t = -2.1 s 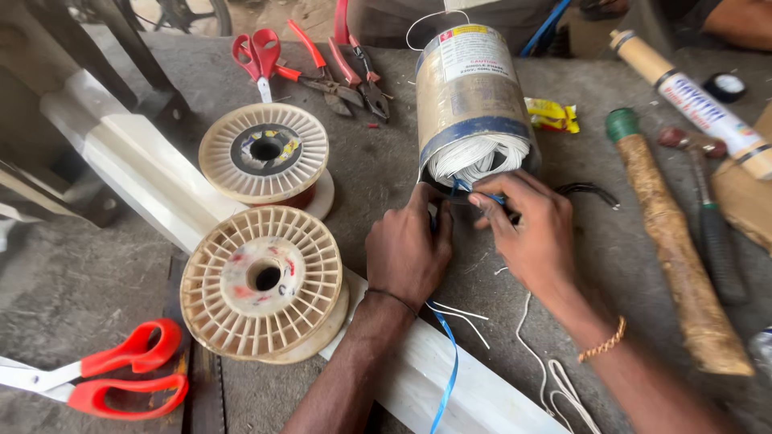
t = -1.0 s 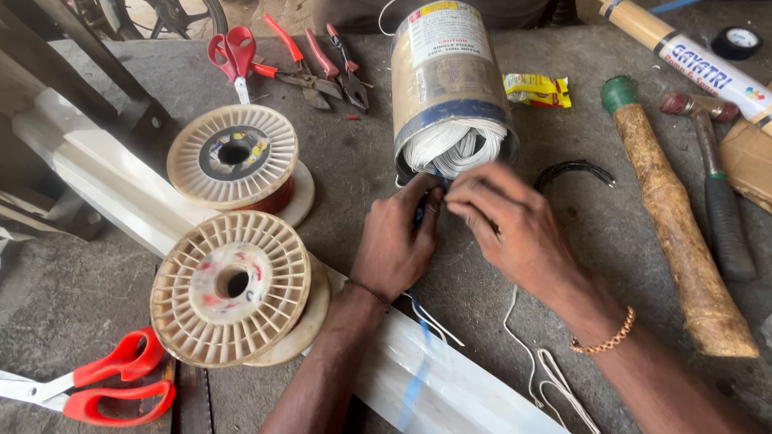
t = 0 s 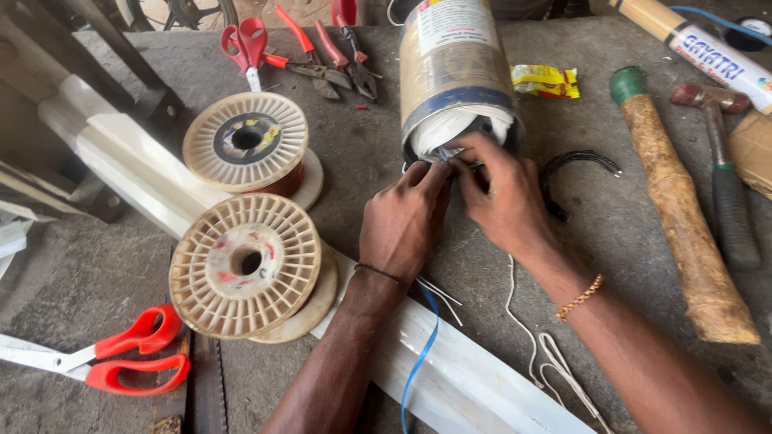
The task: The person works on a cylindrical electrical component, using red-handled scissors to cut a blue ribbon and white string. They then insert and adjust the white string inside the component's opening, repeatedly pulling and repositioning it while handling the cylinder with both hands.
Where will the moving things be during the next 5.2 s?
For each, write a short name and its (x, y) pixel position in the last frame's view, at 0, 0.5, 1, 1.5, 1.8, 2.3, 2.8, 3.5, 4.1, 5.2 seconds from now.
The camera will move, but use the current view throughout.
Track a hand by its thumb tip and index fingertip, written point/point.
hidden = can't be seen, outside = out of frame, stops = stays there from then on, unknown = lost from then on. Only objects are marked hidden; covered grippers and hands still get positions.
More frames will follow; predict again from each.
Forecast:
large red-handled scissors: (90, 363) (90, 363) (90, 363) (90, 363) (90, 363) (90, 363) (90, 363) (90, 363) (77, 370) (561, 260)
long blue ribbon: (432, 335) (423, 318) (431, 330) (469, 352) (470, 352) (471, 353) (476, 362) (471, 376) (462, 364) (442, 332)
left hand: (446, 189)/(445, 167) (442, 168)/(441, 165) (439, 172)/(440, 175) (429, 209)/(421, 190) (445, 207)/(422, 201) (448, 205)/(433, 206) (432, 222)/(430, 213) (452, 226)/(444, 236) (447, 203)/(436, 229) (429, 177)/(436, 151)
right hand: (459, 168)/(455, 146) (468, 174)/(470, 158) (454, 186)/(455, 178) (449, 141)/(467, 147) (431, 156)/(446, 142) (450, 161)/(446, 149) (461, 161)/(452, 140) (418, 164)/(431, 146) (85, 422)/(50, 370) (633, 291)/(544, 301)

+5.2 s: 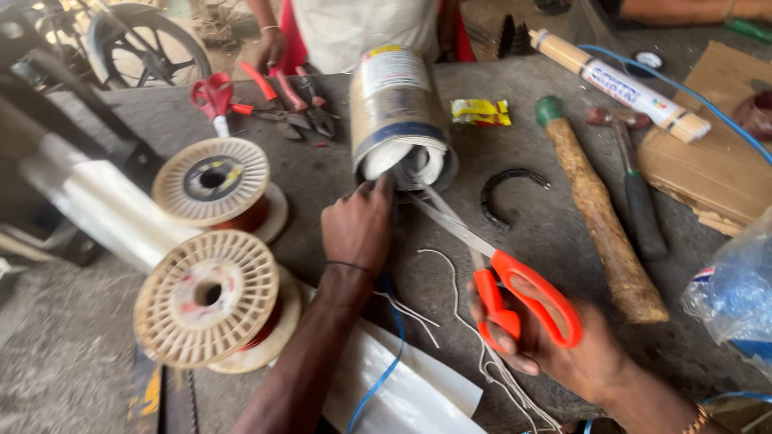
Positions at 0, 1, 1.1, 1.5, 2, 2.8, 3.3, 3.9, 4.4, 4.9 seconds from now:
large red-handled scissors: (492, 262) (434, 268) (433, 284) (459, 271) (442, 256) (429, 257) (419, 249) (404, 226) (403, 225) (397, 231)
long blue ribbon: (399, 338) (397, 324) (400, 323) (401, 329) (400, 325) (398, 327) (398, 324) (398, 319) (397, 322) (399, 313)
left hand: (378, 198)/(383, 176) (382, 196)/(382, 185) (385, 195)/(386, 181) (386, 190)/(386, 178) (392, 187)/(392, 179) (390, 188)/(388, 180) (393, 187)/(390, 181) (389, 182)/(376, 193) (388, 181)/(363, 202) (386, 180)/(361, 203)
right hand: (537, 278)/(475, 296) (466, 283)/(417, 285) (460, 309)/(439, 280) (472, 314)/(484, 256) (451, 290)/(468, 241) (436, 290)/(460, 246) (428, 286)/(449, 245) (409, 264)/(441, 219) (404, 257)/(432, 221) (411, 268)/(440, 229)

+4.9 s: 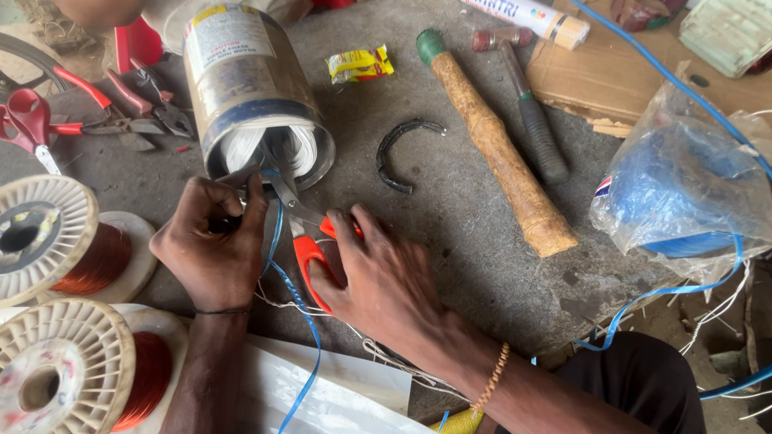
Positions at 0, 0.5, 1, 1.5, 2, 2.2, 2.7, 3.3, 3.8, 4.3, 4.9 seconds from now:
large red-handled scissors: (306, 227) (335, 263) (339, 272) (339, 271) (338, 273) (334, 274) (331, 271) (315, 256) (308, 238) (299, 228) (298, 229)
long blue ribbon: (314, 328) (316, 339) (321, 336) (321, 336) (321, 336) (331, 336) (331, 336) (320, 338) (321, 339) (326, 346) (325, 348)
left hand: (255, 179)/(231, 215) (259, 181)/(237, 215) (253, 181)/(152, 150) (249, 171)/(197, 136) (243, 188)/(208, 183) (291, 195)/(267, 167) (293, 179)/(278, 160) (266, 174)/(261, 161) (268, 176)/(264, 162) (274, 194)/(268, 181) (280, 210)/(271, 199)
right hand: (317, 271)/(342, 216) (354, 305)/(366, 251) (357, 310)/(364, 265) (354, 309)/(361, 263) (356, 312)/(361, 264) (350, 310)/(357, 264) (346, 309)/(355, 261) (327, 292)/(341, 243) (320, 273)/(336, 227) (304, 266)/(326, 216) (299, 265)/(324, 216)

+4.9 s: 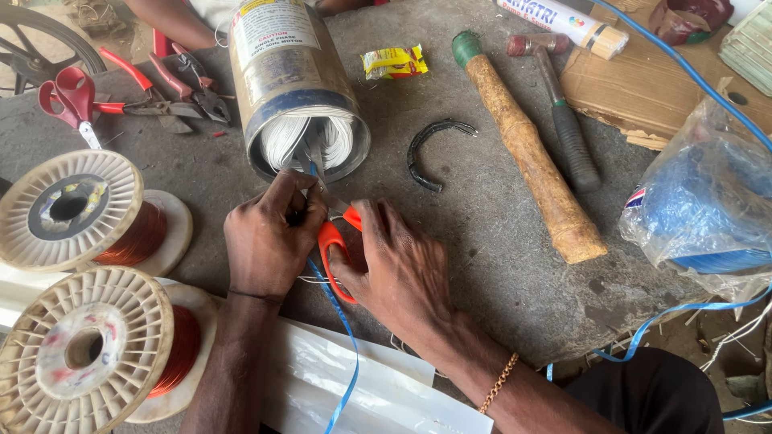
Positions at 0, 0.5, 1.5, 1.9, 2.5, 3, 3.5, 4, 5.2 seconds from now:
large red-handled scissors: (334, 217) (338, 230) (445, 156) (467, 202) (457, 227) (478, 224) (465, 143) (421, 119) (390, 157)
long blue ribbon: (350, 335) (351, 336) (346, 333) (350, 332) (346, 343) (347, 336) (338, 314) (300, 302) hidden
left hand: (317, 198)/(310, 187) (271, 182)/(267, 189) (310, 199)/(300, 201) (313, 208)/(304, 210) (313, 207)/(306, 209) (317, 208)/(314, 219) (323, 201)/(320, 200) (326, 194)/(323, 208) (326, 196)/(319, 203)
right hand: (332, 252)/(359, 207) (346, 267)/(370, 222) (487, 135)/(456, 165) (499, 210)/(469, 194) (506, 244)/(466, 204) (523, 235)/(493, 206) (510, 148)/(471, 145) (464, 87)/(435, 117) (422, 142)/(401, 162)

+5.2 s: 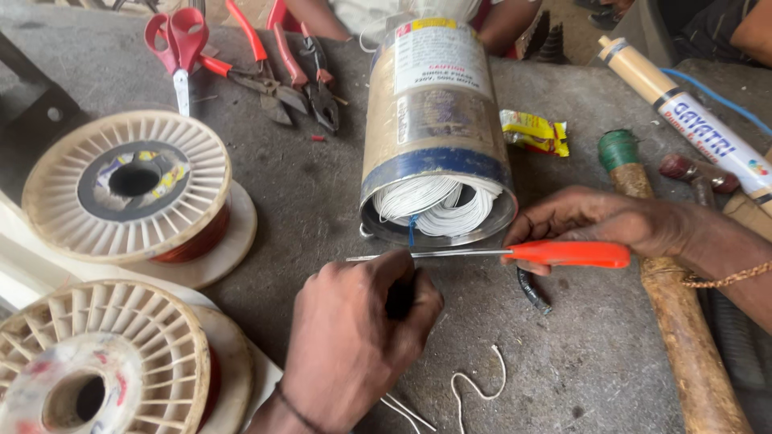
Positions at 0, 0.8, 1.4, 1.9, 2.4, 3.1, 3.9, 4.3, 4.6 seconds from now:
large red-handled scissors: (509, 253) (564, 391) stops
short looped white string: (407, 412) (407, 412) (407, 412) (407, 412) (366, 412) (514, 312) (524, 281) (614, 302) (543, 216)
short blue ribbon offcut: hidden (368, 377) (368, 377) (368, 377) (340, 377) (531, 325) (544, 221) (639, 208) (598, 234)
left hand: (430, 285)/(414, 286) (411, 236)/(347, 147) (416, 208)/(412, 120) (421, 219)/(388, 127) (346, 171)/(348, 130) (439, 238)/(432, 202) (526, 338)/(509, 277) (409, 200)/(358, 157) (424, 256)/(350, 137)
right hand: (562, 257)/(511, 257) (587, 334)/(584, 268) (460, 222)/(491, 131) (507, 220)/(522, 173) (361, 382)/(349, 342) (531, 230)/(525, 221) (541, 222)/(534, 215) (628, 220)/(607, 217) (597, 196)/(583, 209)

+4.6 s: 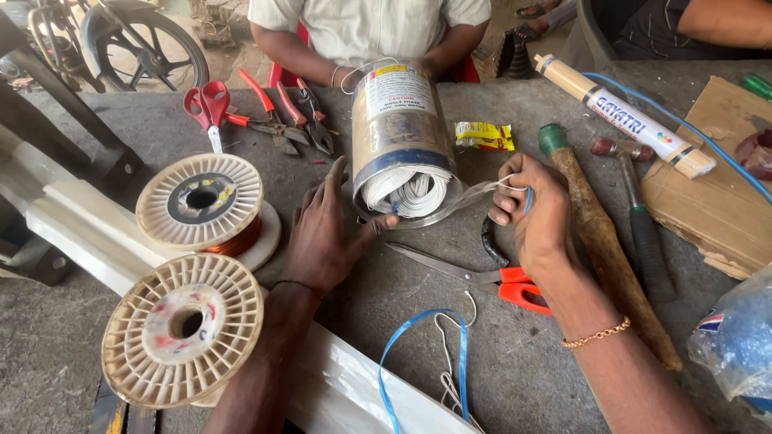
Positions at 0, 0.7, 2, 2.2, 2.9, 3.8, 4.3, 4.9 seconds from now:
cylindrical motor stator with white windings: (402, 141) (402, 142) (419, 141) (394, 144) (398, 144) (389, 151) stops
short looped white string: (482, 189) (498, 242) (504, 284) (467, 208) (480, 205) (465, 254) (448, 224) (437, 217)
short blue ribbon offcut: (528, 199) (476, 252) stops
left hand: (400, 226)/(339, 152) (386, 205)/(345, 154) (377, 208)/(361, 155) (357, 204)/(346, 159) (363, 208)/(333, 161) (466, 249)/(465, 254) (446, 243)/(443, 254) (444, 238)/(436, 247)
right hand: (516, 169)/(510, 180) (516, 162)/(489, 175) (463, 198)/(461, 186) (440, 207)/(443, 201) (444, 212)/(452, 198) (484, 188)/(449, 178) (503, 190)/(502, 169) (483, 290)/(483, 295)

